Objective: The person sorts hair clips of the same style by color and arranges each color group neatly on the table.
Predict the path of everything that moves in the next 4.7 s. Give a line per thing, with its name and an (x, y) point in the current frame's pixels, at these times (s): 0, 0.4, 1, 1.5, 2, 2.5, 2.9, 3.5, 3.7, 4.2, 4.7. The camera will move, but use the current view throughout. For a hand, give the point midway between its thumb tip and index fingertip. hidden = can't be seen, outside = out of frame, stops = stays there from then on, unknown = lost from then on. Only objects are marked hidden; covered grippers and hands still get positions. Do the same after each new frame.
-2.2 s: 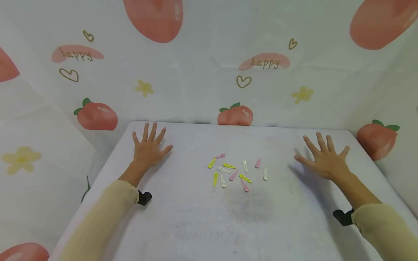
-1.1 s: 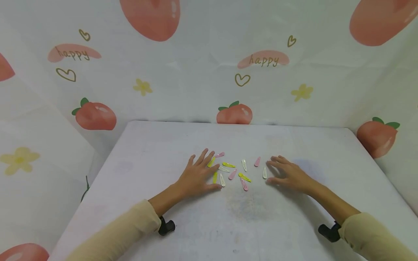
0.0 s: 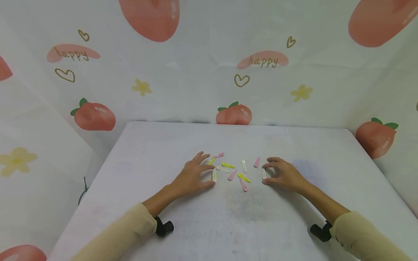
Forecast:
white hair clip: (214, 175) (189, 173) (182, 173) (183, 174) (183, 174) (183, 173) (183, 173) (183, 173) (183, 173) (183, 173) hidden
white hair clip: (264, 174) (263, 174) (257, 171) (222, 164) (194, 170) (190, 173) stops
left hand: (213, 177) (187, 175) (180, 175) (180, 175) unknown
right hand: (262, 176) (262, 176) (254, 173) (219, 166) (190, 172) (186, 174) (185, 174) (230, 164) (240, 165) (245, 167) (244, 170)

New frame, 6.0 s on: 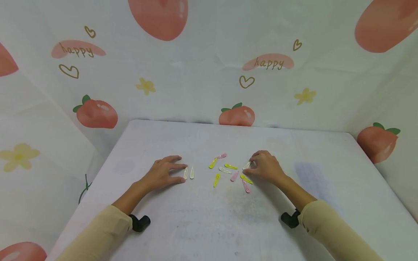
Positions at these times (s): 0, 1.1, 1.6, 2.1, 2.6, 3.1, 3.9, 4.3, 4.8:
white hair clip: (247, 166) (205, 170) (197, 173) stops
white hair clip: (225, 170) (225, 170) (225, 170) (225, 170) (225, 170) (223, 171) (222, 169) (209, 170) (202, 173)
right hand: (246, 168) (202, 171) (194, 174) (222, 173) (228, 174) (223, 170) (219, 173) (206, 173) (199, 175)

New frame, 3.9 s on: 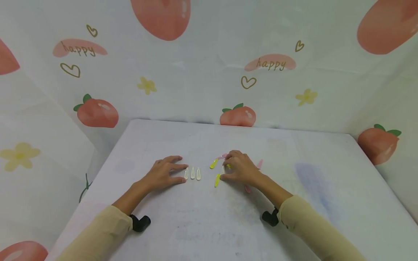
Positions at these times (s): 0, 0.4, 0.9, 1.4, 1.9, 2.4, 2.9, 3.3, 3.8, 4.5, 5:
white hair clip: (223, 170) (210, 171) (203, 173) stops
right hand: (220, 173) (207, 173) (200, 175) (206, 172) (248, 162) (259, 166) stops

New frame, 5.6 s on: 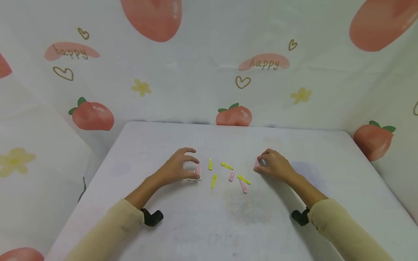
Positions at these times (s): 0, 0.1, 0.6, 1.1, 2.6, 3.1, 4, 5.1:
pink hair clip: (198, 170) (193, 175) (180, 192) stops
pink hair clip: (256, 164) (257, 164) (256, 164) (248, 165) (188, 191) stops
pink hair clip: (232, 175) (232, 175) (232, 175) (232, 175) (232, 175) (232, 175) (231, 176) (195, 192)
left hand: (197, 173) (192, 179) (179, 195) stops
right hand: (255, 166) (255, 166) (255, 165) (248, 167) (185, 195) (226, 176) (229, 178) (191, 196)

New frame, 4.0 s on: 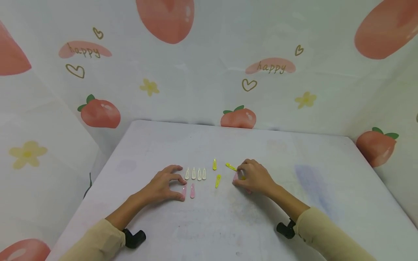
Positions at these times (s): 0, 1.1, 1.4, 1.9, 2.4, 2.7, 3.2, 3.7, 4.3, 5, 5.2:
pink hair clip: (236, 177) (200, 191) stops
pink hair clip: (247, 188) (247, 188) (247, 188) (247, 188) (246, 187) (229, 189) (209, 190) (206, 191) stops
right hand: (234, 178) (196, 194) (210, 191) (241, 189) (241, 190) (226, 192) (205, 193) (200, 192) (226, 189) (251, 185) (248, 182)

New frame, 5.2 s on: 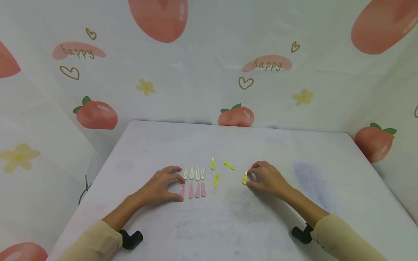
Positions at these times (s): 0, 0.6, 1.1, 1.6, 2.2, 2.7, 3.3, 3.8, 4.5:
yellow hair clip: (216, 180) (216, 180) (216, 180) (216, 180) (217, 184) (217, 182) (213, 185) (212, 189) (212, 189)
yellow hair clip: (245, 178) (244, 178) (244, 177) (245, 177) (245, 177) (245, 177) (245, 177) (240, 180) (219, 189)
left hand: (182, 194) (182, 192) (204, 180) (216, 178) (212, 189) (215, 185) (212, 187) (211, 192) (211, 192)
right hand: (246, 181) (242, 180) (242, 180) (242, 181) (242, 181) (242, 181) (242, 181) (237, 184) (215, 193)

